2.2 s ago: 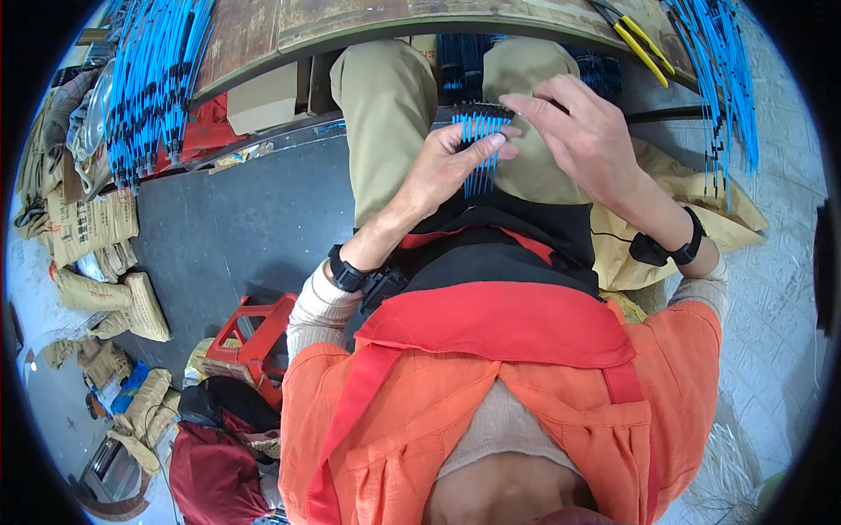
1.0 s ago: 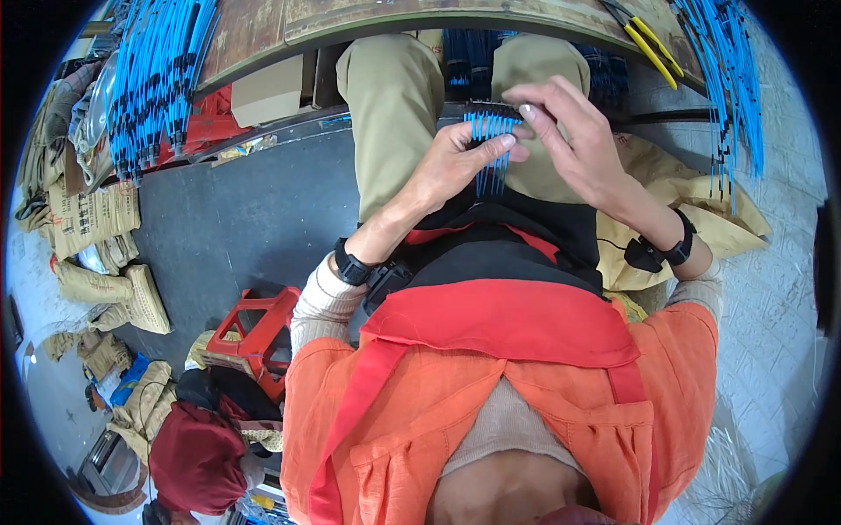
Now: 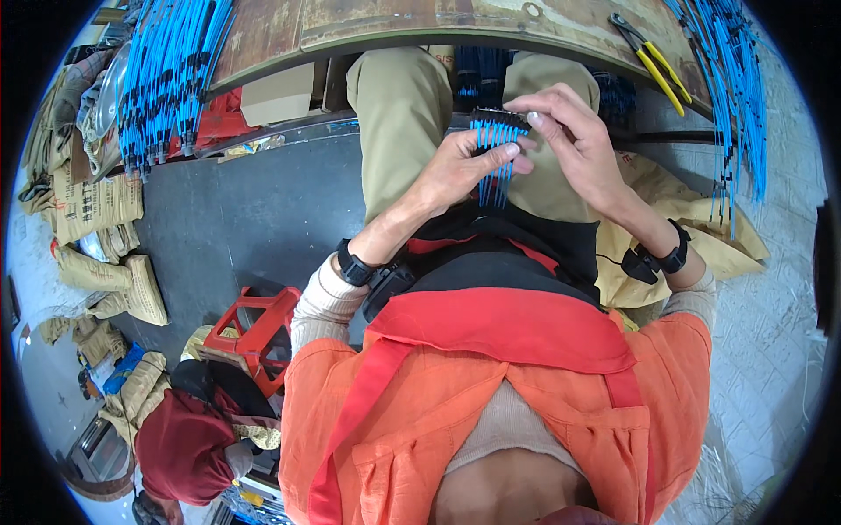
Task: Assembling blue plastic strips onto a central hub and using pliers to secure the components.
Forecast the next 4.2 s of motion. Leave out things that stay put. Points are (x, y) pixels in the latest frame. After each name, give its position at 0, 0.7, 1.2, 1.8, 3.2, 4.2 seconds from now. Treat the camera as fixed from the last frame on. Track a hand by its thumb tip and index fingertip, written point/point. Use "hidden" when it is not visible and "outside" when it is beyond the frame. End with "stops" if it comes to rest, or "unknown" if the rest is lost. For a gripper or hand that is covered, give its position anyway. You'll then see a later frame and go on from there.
bundle of blue ribs with black tips: (497, 147) (495, 150) (498, 153) (496, 152) (501, 148) (517, 32)
left hand: (514, 149)/(529, 145) (516, 165)/(529, 150) (519, 168)/(531, 155) (517, 167)/(532, 153) (521, 164)/(536, 155) (538, 48)/(552, 40)
right hand: (535, 119)/(516, 107) (540, 125)/(518, 113) (541, 124)/(522, 113) (533, 122)/(520, 113) (522, 106)/(509, 85) outside

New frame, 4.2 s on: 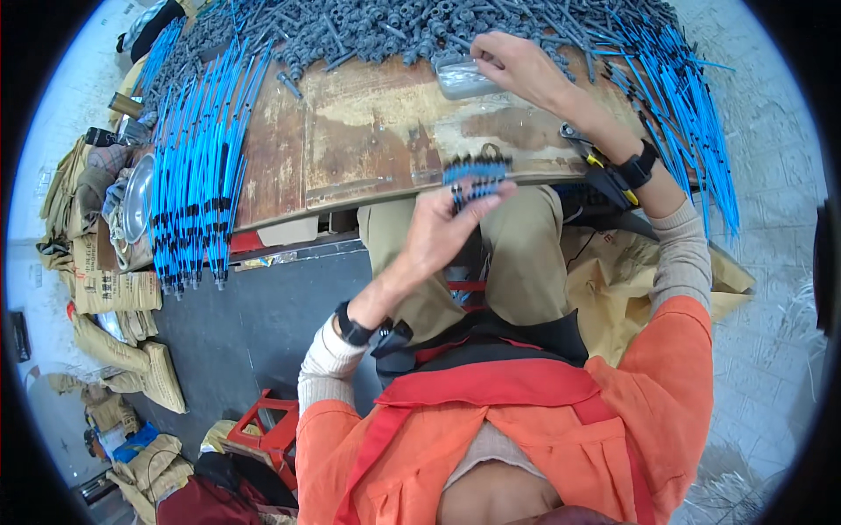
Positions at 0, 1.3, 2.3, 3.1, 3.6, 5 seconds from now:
bundle of blue ribs with black tips: (474, 186) (456, 176) (453, 175) (454, 176) hidden (453, 179)
thin metal wire: hidden (482, 139) (479, 142) (473, 140) (468, 141) (457, 140)
left hand: (492, 199)/(504, 186) (476, 191)/(490, 181) stops
right hand: (482, 62)/(484, 55) (528, 164)/(495, 136) (512, 151)/(495, 136) (510, 150)/(489, 137) (506, 145)/(486, 134) (495, 141)/(472, 134)

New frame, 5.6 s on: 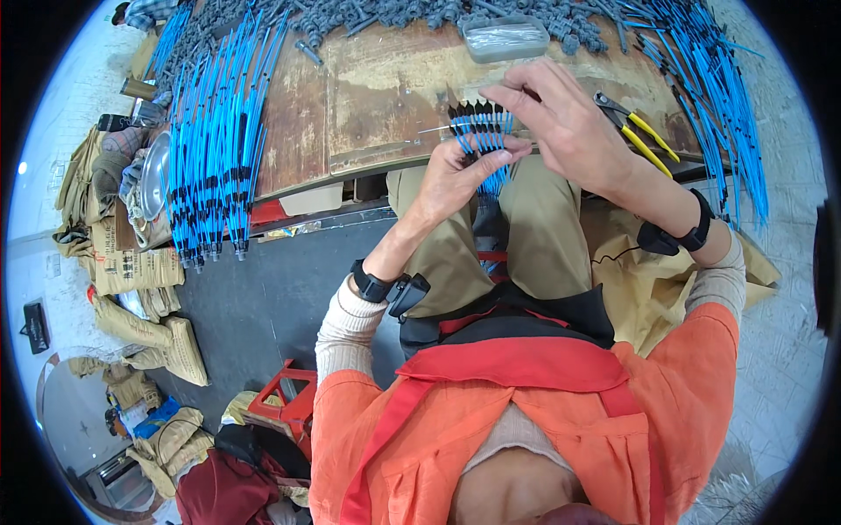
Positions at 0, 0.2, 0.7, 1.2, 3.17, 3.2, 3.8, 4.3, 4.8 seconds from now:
thin metal wire: (507, 99) (512, 99) (525, 99) (524, 98) (530, 106) (530, 105) (531, 107) (525, 111) (525, 111)
right hand: (517, 131)/(498, 93) (516, 134)/(489, 93) (569, 115)/(555, 92) (552, 103)/(547, 89) (560, 107)/(549, 96) (559, 108)/(548, 96) (565, 117)/(555, 100) (555, 125)/(546, 104) (557, 123)/(549, 105)

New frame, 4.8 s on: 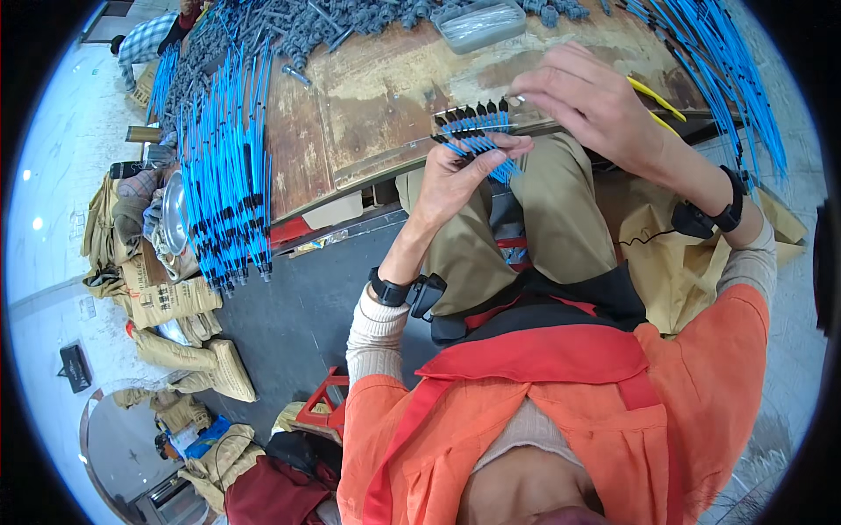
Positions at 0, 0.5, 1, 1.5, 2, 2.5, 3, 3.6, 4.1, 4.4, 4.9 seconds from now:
bundle of blue ribs with black tips: (480, 138) (479, 138) (482, 135) (482, 128) (483, 125) (490, 147) (463, 167) (471, 131) (448, 146) (461, 145) (484, 150)
thin metal wire: (465, 133) (462, 133) (474, 130) (472, 121) (475, 117) hidden hidden (464, 127) hidden hidden hidden
thin metal wire: (505, 98) (504, 100) (504, 95) (500, 86) (477, 87) hidden hidden (453, 98) hidden hidden hidden
left hand: (501, 154)/(516, 141) (502, 153)/(518, 140) (505, 151)/(516, 137) (503, 143)/(517, 130) (507, 141)/(519, 127) (528, 146)/(529, 105) (498, 183)/(512, 142) (494, 147)/(508, 130) (404, 176)/(397, 162) (491, 155)/(465, 107) (494, 164)/(486, 128)
right hand: (540, 104)/(527, 87) (538, 100)/(527, 87) (541, 97)/(530, 84) (537, 90)/(527, 76) (531, 85)/(520, 72) (556, 54)/(500, 66) (527, 165)/(460, 171) (518, 150)/(503, 116) (425, 116)/(415, 107) (438, 140)/(446, 127) (486, 187)/(468, 170)

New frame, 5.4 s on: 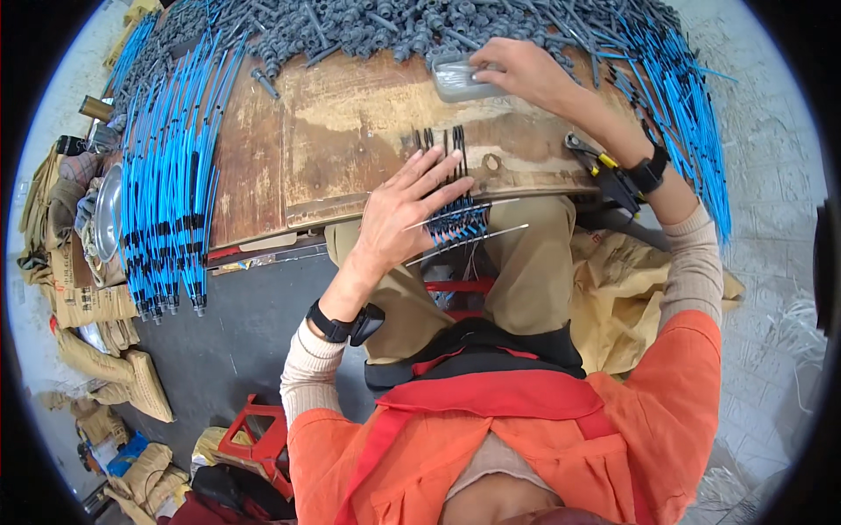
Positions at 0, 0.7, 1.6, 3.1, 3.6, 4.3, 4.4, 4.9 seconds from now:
bundle of blue ribs with black tips: (452, 203) (452, 214) (457, 210) (457, 206) (459, 205) (462, 207) (462, 207) (477, 235)
thin metal wire: (460, 213) (468, 233) (469, 221) (473, 217) (478, 216) hidden hidden hidden
thin metal wire: (468, 243) (477, 270) (487, 252) (486, 246) (492, 243) hidden hidden hidden
left hand: (461, 219)/(472, 179) (435, 225)/(467, 182) (461, 215)/(478, 162) (454, 219)/(481, 174) (453, 220)/(482, 171) (451, 222)/(484, 172) (453, 220)/(484, 174) (488, 250)/(488, 223)
right hand: (481, 71)/(479, 62) (495, 152)/(473, 131) (483, 134)/(466, 124) (478, 129)/(471, 119) (474, 132)/(468, 122) (474, 259)/(431, 222) (437, 240)/(424, 197) (462, 228)/(442, 203)

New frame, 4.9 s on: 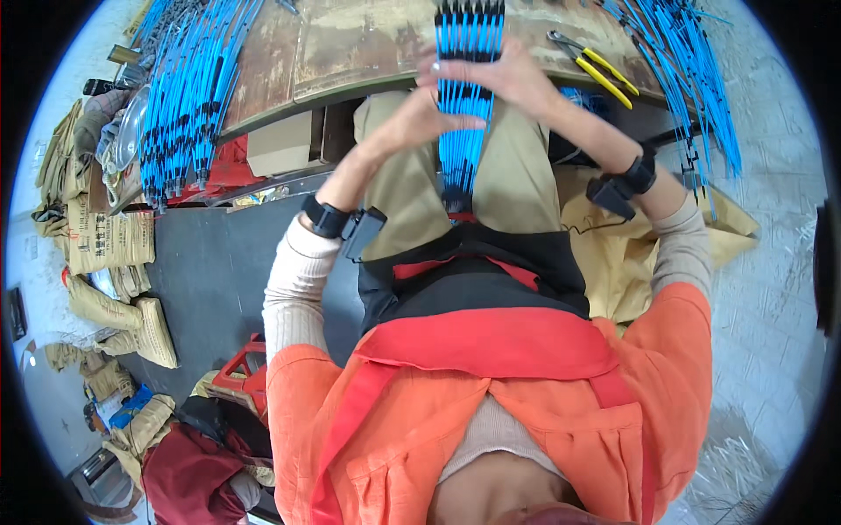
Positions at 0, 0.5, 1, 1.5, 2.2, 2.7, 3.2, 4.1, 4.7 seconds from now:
bundle of blue ribs with black tips: (464, 100) (472, 102) (466, 92) (470, 83) (462, 85) (461, 82) (458, 83) (457, 88) (460, 98)
grey plastic hub: hidden hidden hidden (403, 36) (422, 16) (429, 19) (424, 24) (422, 19) (433, 23)
left hand: (479, 127)/(482, 108) (413, 78)/(424, 70) outside (386, 26)/(401, 17) (410, 16)/(421, 10) (415, 24)/(426, 19) (418, 31)/(415, 17) (426, 31)/(415, 12) (431, 35)/(424, 17)
right hand: (441, 68)/(426, 54) (449, 91)/(441, 79) (441, 90)/(430, 80) (446, 76)/(438, 67) (441, 69)/(432, 61) (442, 65)/(432, 60) (437, 68)/(430, 64) (456, 75)/(457, 62) (459, 74)/(452, 67)

